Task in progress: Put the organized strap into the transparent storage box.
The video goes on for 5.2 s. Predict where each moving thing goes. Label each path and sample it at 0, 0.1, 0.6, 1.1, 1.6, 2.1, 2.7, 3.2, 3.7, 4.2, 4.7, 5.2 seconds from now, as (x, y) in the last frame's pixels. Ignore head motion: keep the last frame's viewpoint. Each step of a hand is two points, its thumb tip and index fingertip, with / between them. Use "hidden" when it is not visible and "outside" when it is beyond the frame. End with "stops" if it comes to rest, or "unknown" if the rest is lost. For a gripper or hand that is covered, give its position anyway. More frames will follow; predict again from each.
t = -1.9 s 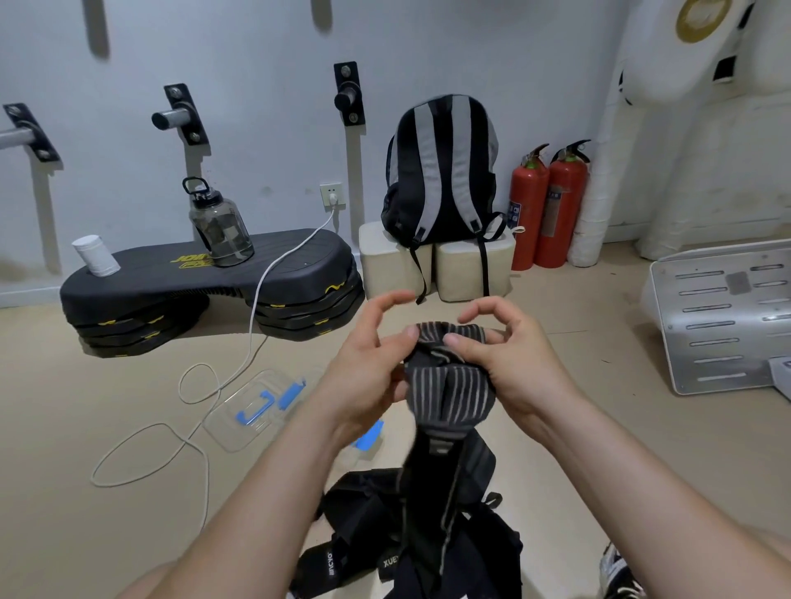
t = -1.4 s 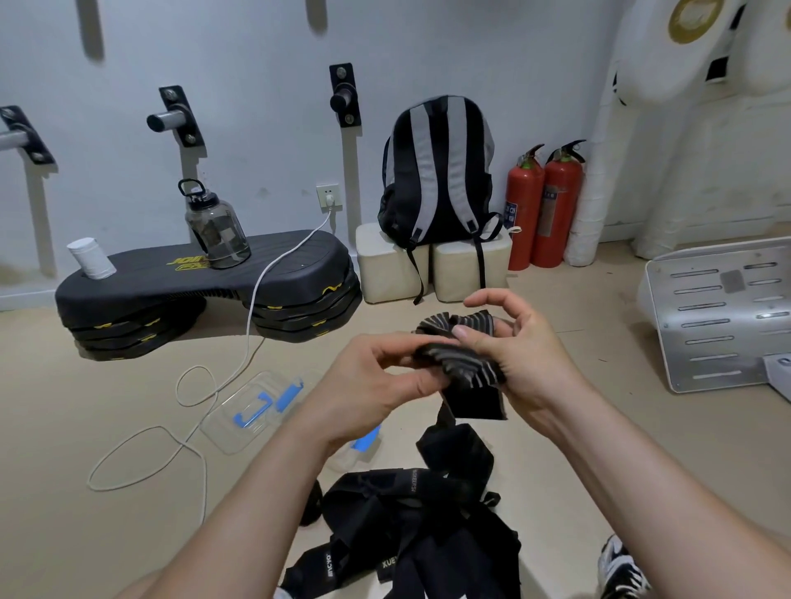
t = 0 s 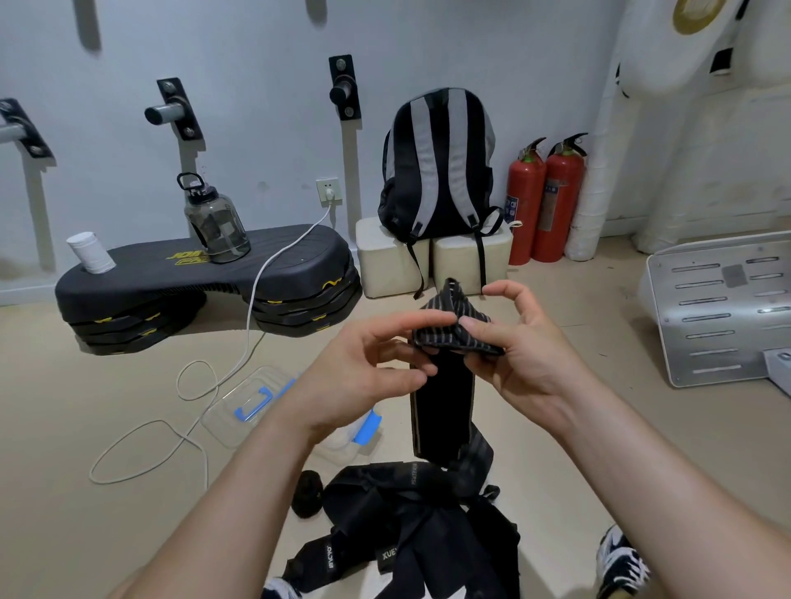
black wrap with grey stripes and edging: (449, 346) (449, 348) (440, 346) (434, 341) (438, 341) (451, 376) (448, 365) (457, 361) (439, 368) (435, 360) (423, 359) (431, 345)
left hand: (425, 381)/(453, 324) (440, 368)/(457, 317) (433, 342)/(447, 329) (421, 328)/(429, 331) (434, 335)/(413, 321) (438, 362)/(447, 352) (450, 352)/(450, 338) (452, 343)/(427, 337) (413, 338)/(430, 342) (412, 327)/(444, 307) (455, 376)/(433, 341) (433, 324)/(406, 324)
right hand: (457, 325)/(476, 288) (455, 328)/(473, 292) (443, 330)/(448, 283) (434, 337)/(422, 314) (437, 340)/(452, 322) (433, 334)/(432, 320) (447, 328)/(438, 311) (446, 341)/(431, 328) (427, 340)/(413, 339) (425, 349)/(444, 333) (428, 342)/(443, 333) (429, 324)/(424, 326)

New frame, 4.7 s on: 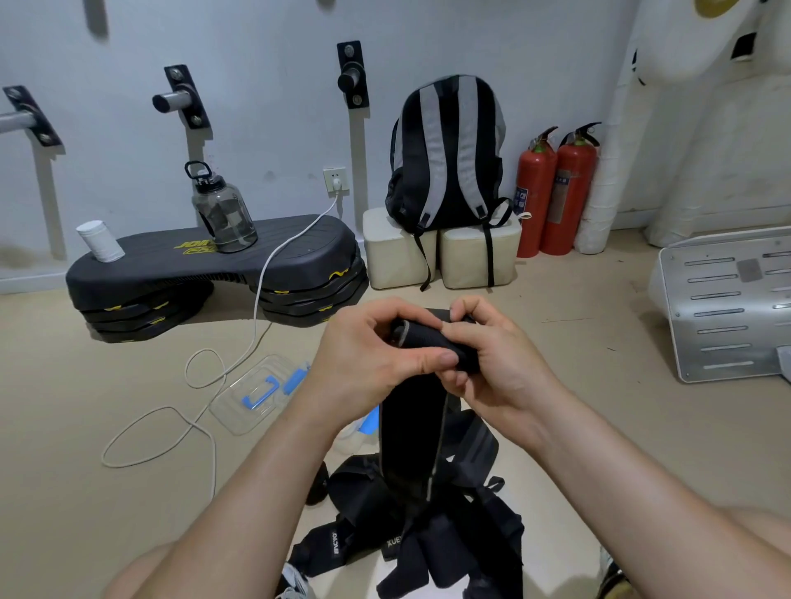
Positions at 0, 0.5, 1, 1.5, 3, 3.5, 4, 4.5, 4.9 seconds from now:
black wrap with grey stripes and edging: (433, 348) (440, 334) (449, 355) (458, 342) (435, 346) (443, 358) (448, 343) (449, 356) (433, 356)
left hand: (465, 366)/(443, 329) (443, 313)/(415, 312) (433, 334)/(444, 328) (476, 354)/(463, 324) (414, 320)/(427, 302) (436, 332)/(446, 326) (477, 352)/(451, 332) (439, 328)/(427, 345) (413, 346)/(421, 329)
right hand: (437, 331)/(453, 322) (439, 313)/(433, 315) (452, 332)/(443, 326) (477, 331)/(452, 305) (435, 333)/(445, 328) (426, 342)/(425, 330) (462, 338)/(457, 319) (444, 314)/(419, 323) (422, 335)/(408, 310)

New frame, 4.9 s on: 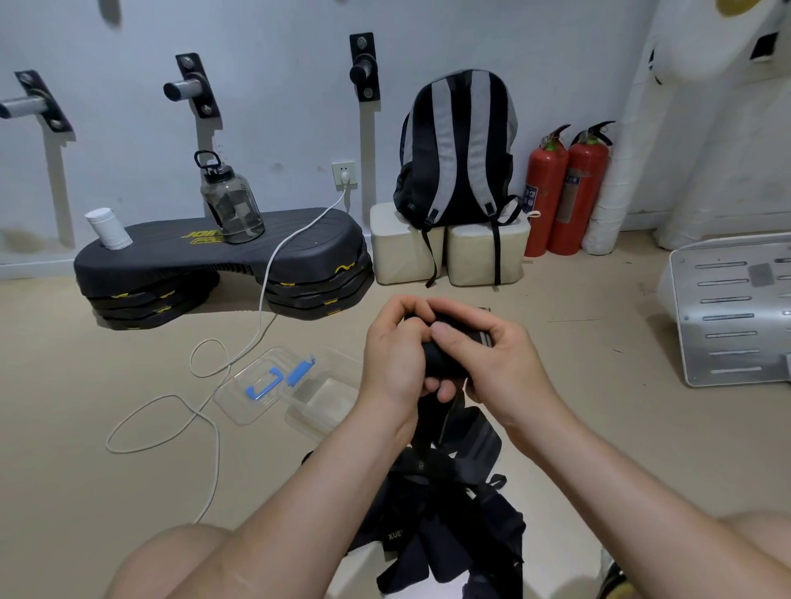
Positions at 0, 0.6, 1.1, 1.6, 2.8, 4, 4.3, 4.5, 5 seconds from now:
black wrap with grey stripes and edging: (445, 350) (450, 349) (456, 342) (453, 320) (476, 353) (460, 332) (451, 317) (448, 317) (464, 330)
left hand: (424, 339)/(433, 322) (430, 325)/(439, 313) (463, 328)/(459, 296) (421, 301)/(426, 299) (453, 314)/(438, 304) (435, 306)/(439, 283) (420, 302)/(425, 270) (427, 314)/(432, 271) (446, 331)/(454, 296)
right hand: (434, 328)/(421, 303) (445, 320)/(430, 304) (464, 331)/(450, 310) (437, 317)/(458, 300) (461, 312)/(462, 294) (463, 312)/(485, 273) (460, 312)/(475, 319) (466, 313)/(479, 336) (461, 295)/(462, 324)

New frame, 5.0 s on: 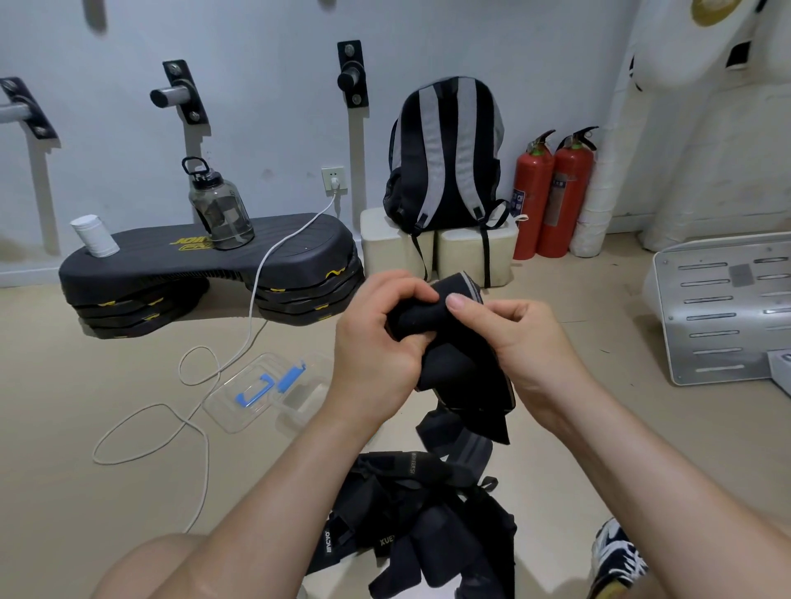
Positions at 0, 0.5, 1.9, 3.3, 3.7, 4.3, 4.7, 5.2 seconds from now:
black wrap with grey stripes and edging: (447, 333) (438, 342) (449, 364) (497, 293) (457, 330) (466, 346) (448, 355) (456, 352)
left hand: (430, 335)/(436, 300) (441, 338)/(438, 298) (463, 373)/(456, 314) (429, 382)/(388, 388) (466, 362)/(452, 295) (448, 313)/(440, 292) (443, 324)/(432, 301) (448, 319)/(433, 318)
right hand: (443, 299)/(446, 327) (437, 319)/(441, 337) (472, 396)/(439, 364) (504, 300)/(502, 285) (470, 340)/(457, 316) (453, 304)/(451, 292) (442, 317)/(443, 300) (452, 317)/(440, 305)

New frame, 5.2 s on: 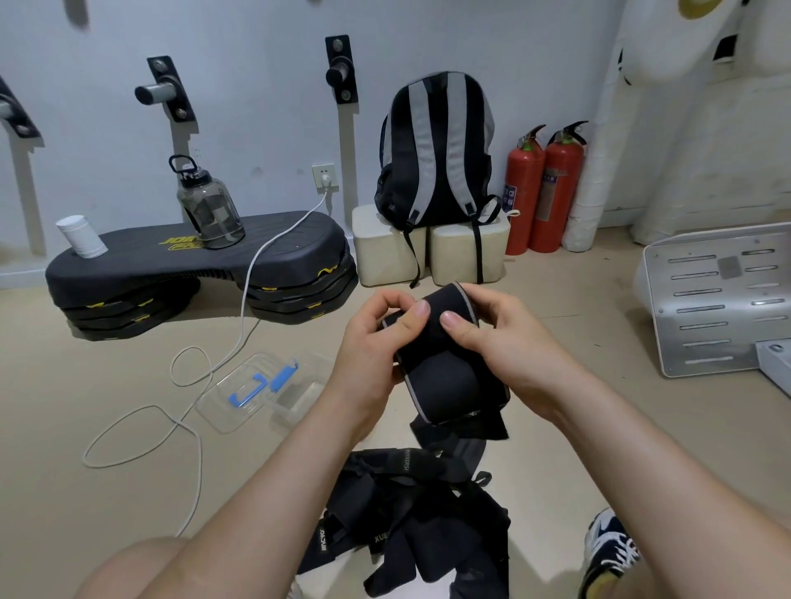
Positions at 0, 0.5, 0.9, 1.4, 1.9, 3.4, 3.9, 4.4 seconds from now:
black wrap with grey stripes and edging: (442, 348) (439, 335) (425, 335) (434, 337) (444, 320) (430, 338) (424, 339) (435, 363)
left hand: (434, 315)/(419, 315) (426, 342)/(434, 284) (427, 334)/(422, 276) (431, 310)/(426, 294) (447, 337)/(427, 302) (413, 314)/(417, 310) (422, 297)/(423, 303) (438, 319)/(443, 339)
right hand: (439, 313)/(426, 301) (415, 329)/(413, 314) (436, 293)/(412, 307) (438, 307)/(432, 299) (443, 306)/(437, 290) (450, 332)/(401, 309) (424, 321)/(413, 297) (450, 314)/(431, 288)

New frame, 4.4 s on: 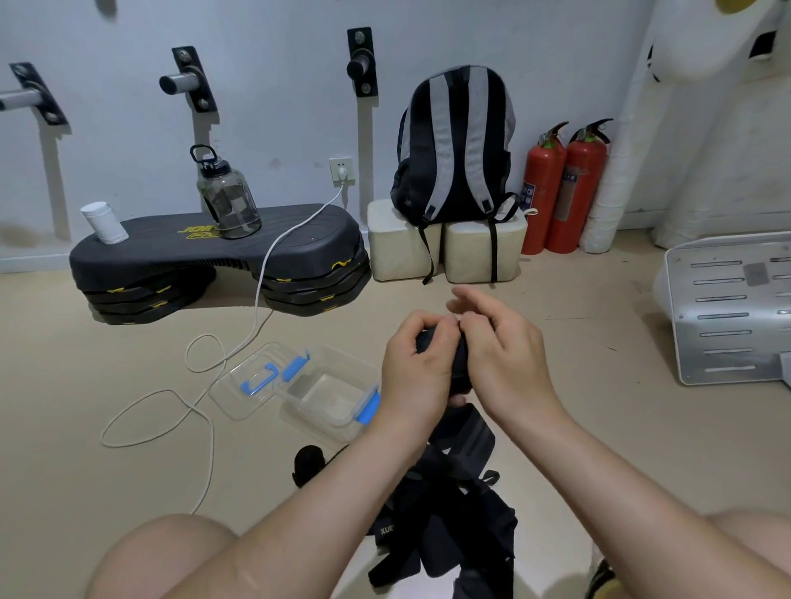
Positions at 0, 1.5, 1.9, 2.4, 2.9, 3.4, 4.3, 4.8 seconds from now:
black wrap with grey stripes and edging: (452, 358) (272, 503) (280, 489) (258, 494) (258, 494) (258, 494) hidden hidden
tangled bunch of black straps: (450, 499) (450, 499) (450, 499) (450, 499) (419, 496) (454, 474) (509, 376) (438, 358)
left hand: (457, 314)/(461, 334) (279, 474)/(262, 459) (278, 498)/(269, 476) (286, 477)/(289, 455) (376, 491)/(377, 472) (374, 424)/(381, 400) (459, 365)/(459, 351) (410, 300)/(411, 277)
right hand: (469, 309)/(450, 283) (315, 480)/(299, 475) (376, 501)/(366, 468) (405, 526)/(414, 476) (406, 512)/(395, 492) (515, 472)/(517, 464) unknown

